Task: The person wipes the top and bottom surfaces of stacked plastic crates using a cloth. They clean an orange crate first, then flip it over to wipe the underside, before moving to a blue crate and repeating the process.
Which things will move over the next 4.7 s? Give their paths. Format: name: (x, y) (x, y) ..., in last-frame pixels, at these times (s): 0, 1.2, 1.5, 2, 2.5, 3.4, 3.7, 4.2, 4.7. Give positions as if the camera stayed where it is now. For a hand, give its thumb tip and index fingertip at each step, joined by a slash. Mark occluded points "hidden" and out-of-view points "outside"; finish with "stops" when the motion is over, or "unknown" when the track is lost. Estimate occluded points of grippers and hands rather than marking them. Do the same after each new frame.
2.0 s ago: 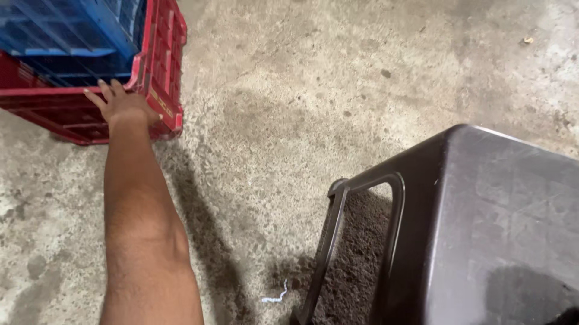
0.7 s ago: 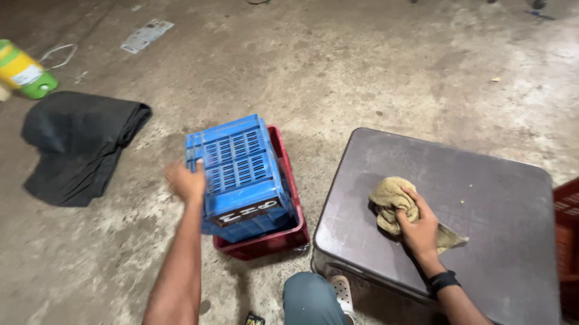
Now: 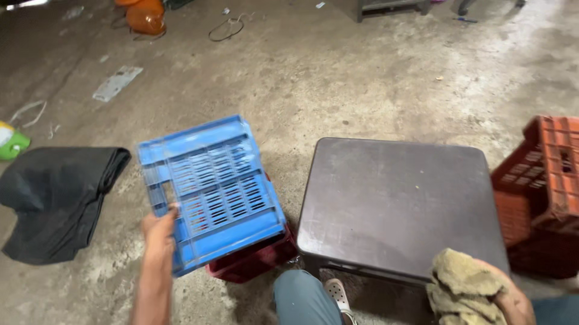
blue plastic crate: (213, 194) (365, 179) (362, 191) (400, 236) (417, 229) (400, 221) (395, 218) (398, 203) (398, 203)
beige cloth: (466, 289) outside outside (522, 215) (543, 259) (517, 253) (515, 242) (511, 236) (499, 213)
left hand: (178, 208)/(175, 210) (281, 218)/(291, 213) (261, 222)/(275, 216) (283, 269)/(268, 244) (283, 220)/(269, 201) (273, 190)/(265, 180) (270, 197)/(260, 188) (421, 183)/(410, 148) (431, 201)/(420, 160)
right hand: (493, 282)/(470, 264) outside outside (530, 183)/(535, 158) (557, 232)/(560, 205) (526, 202)/(527, 185) (518, 198)/(516, 178) (506, 208)/(516, 176) (484, 208)/(491, 168)

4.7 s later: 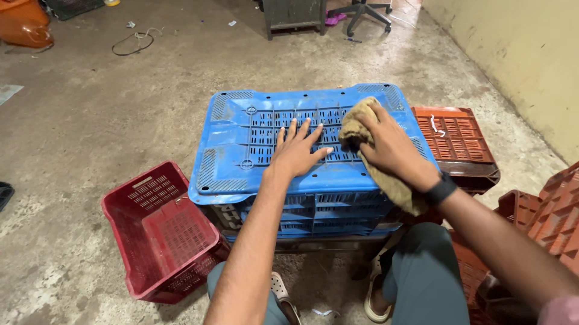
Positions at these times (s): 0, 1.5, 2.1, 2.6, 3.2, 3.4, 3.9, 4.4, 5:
beige cloth: (369, 144) (392, 125) (389, 111) (388, 140) (377, 110) (377, 113) (386, 159) (375, 114) (282, 111)
left hand: (330, 150)/(320, 124) (321, 141)/(313, 121) (315, 148)/(309, 127) (318, 145)/(312, 124) (320, 143)/(312, 122) (321, 141)/(313, 122) (323, 143)/(315, 123) (324, 146)/(317, 126) (315, 142)/(307, 132)
right hand: (361, 144)/(356, 114) (391, 106)/(382, 90) (392, 95)/(388, 79) (387, 145)/(391, 127) (382, 91)/(374, 78) (381, 96)/(376, 84) (395, 165)/(391, 144) (384, 89)/(382, 75) (294, 106)/(283, 94)

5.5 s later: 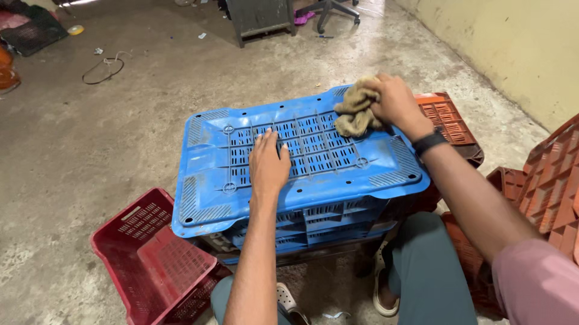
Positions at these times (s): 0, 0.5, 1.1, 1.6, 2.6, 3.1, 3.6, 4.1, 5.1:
beige cloth: (358, 108) (378, 144) (342, 180) (394, 173) (406, 161) (353, 170) (337, 180) (352, 170) (367, 157)
left hand: (283, 146)/(273, 132) (284, 148)/(271, 131) (289, 150)/(275, 133) (285, 150)/(276, 132) (288, 150)/(279, 133) (288, 151)/(279, 133) (280, 144)/(272, 129) (233, 158)/(222, 143) (239, 161)/(223, 143)
right hand: (373, 102)/(360, 86) (393, 157)/(382, 133) (349, 201)/(344, 175) (419, 181)/(410, 155) (424, 162)/(419, 142) (356, 171)/(355, 156) (336, 159)/(328, 141) (363, 154)/(351, 130) (373, 134)/(367, 118)

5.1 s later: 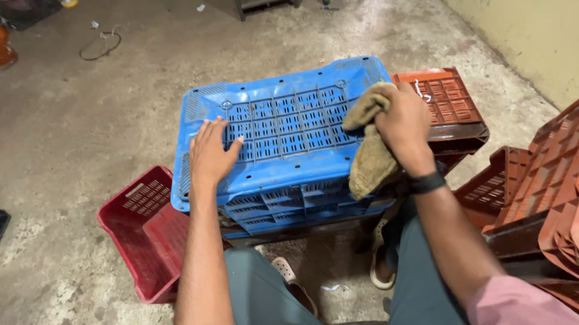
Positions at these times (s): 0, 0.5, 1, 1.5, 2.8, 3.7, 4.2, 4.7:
beige cloth: (372, 137) (318, 143) (319, 114) (363, 113) (345, 116) (363, 99) (298, 89) (331, 89)
left hand: (241, 141)/(225, 123) (237, 144)/(224, 124) (238, 146)/(225, 124) (243, 139)/(225, 118) (291, 123)/(288, 104) (290, 124)/(288, 104) (285, 123)/(282, 98) (288, 118)/(278, 94)
right hand: (379, 113)/(373, 96) (319, 132)/(310, 115) (319, 118)/(312, 103) (369, 78)/(360, 63) (342, 94)/(335, 79) (365, 73)/(356, 62) (295, 102)/(288, 90) (330, 72)/(326, 61)

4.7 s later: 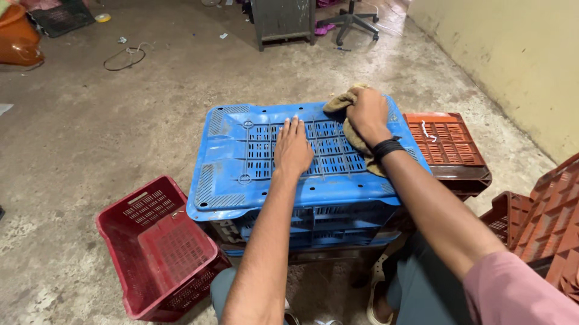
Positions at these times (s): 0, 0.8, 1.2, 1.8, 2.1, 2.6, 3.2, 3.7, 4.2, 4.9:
beige cloth: (351, 119) (344, 123) (270, 109) (286, 120) (250, 109) (213, 150) (210, 180) (254, 140) (319, 154) (351, 162)
left hand: (307, 142)/(300, 120) (287, 133)/(271, 116) (273, 126)/(255, 120) (290, 144)/(274, 130) (301, 162)/(281, 139) (305, 166)/(292, 152) (300, 158)/(291, 152) (296, 159)/(292, 165) (286, 156)/(278, 139) (280, 148)/(275, 140)
right hand: (352, 104)/(349, 94) (347, 98)/(343, 90) (268, 118)/(264, 111) (292, 118)/(287, 109) (255, 108)/(251, 99) (220, 174)/(210, 169) (218, 194)/(200, 193) (263, 132)/(248, 128) (336, 150)/(319, 141) (358, 176)/(358, 160)

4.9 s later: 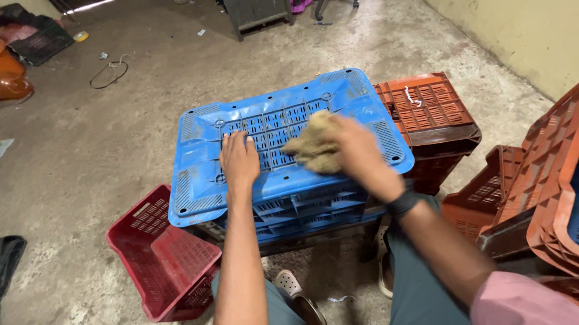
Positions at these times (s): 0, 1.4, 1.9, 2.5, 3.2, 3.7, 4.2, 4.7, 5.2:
beige cloth: (315, 144) (219, 173) (289, 151) (215, 172) (225, 173) (298, 140) (284, 127) (304, 114) (367, 132)
left hand: (249, 139)/(244, 132) (228, 121)/(245, 134) (219, 119)/(241, 133) (194, 107)/(238, 126) (183, 107)/(232, 119) (173, 110)/(223, 114) (239, 135)/(238, 126) (244, 138)/(231, 120) (255, 143)/(234, 121)
right hand: (324, 157)/(321, 141) (235, 198)/(215, 182) (302, 165)/(289, 145) (218, 191)/(203, 174) (236, 190)/(220, 171) (309, 143)/(300, 124) (285, 132)/(274, 113) (314, 120)/(304, 111) (381, 134)/(376, 117)

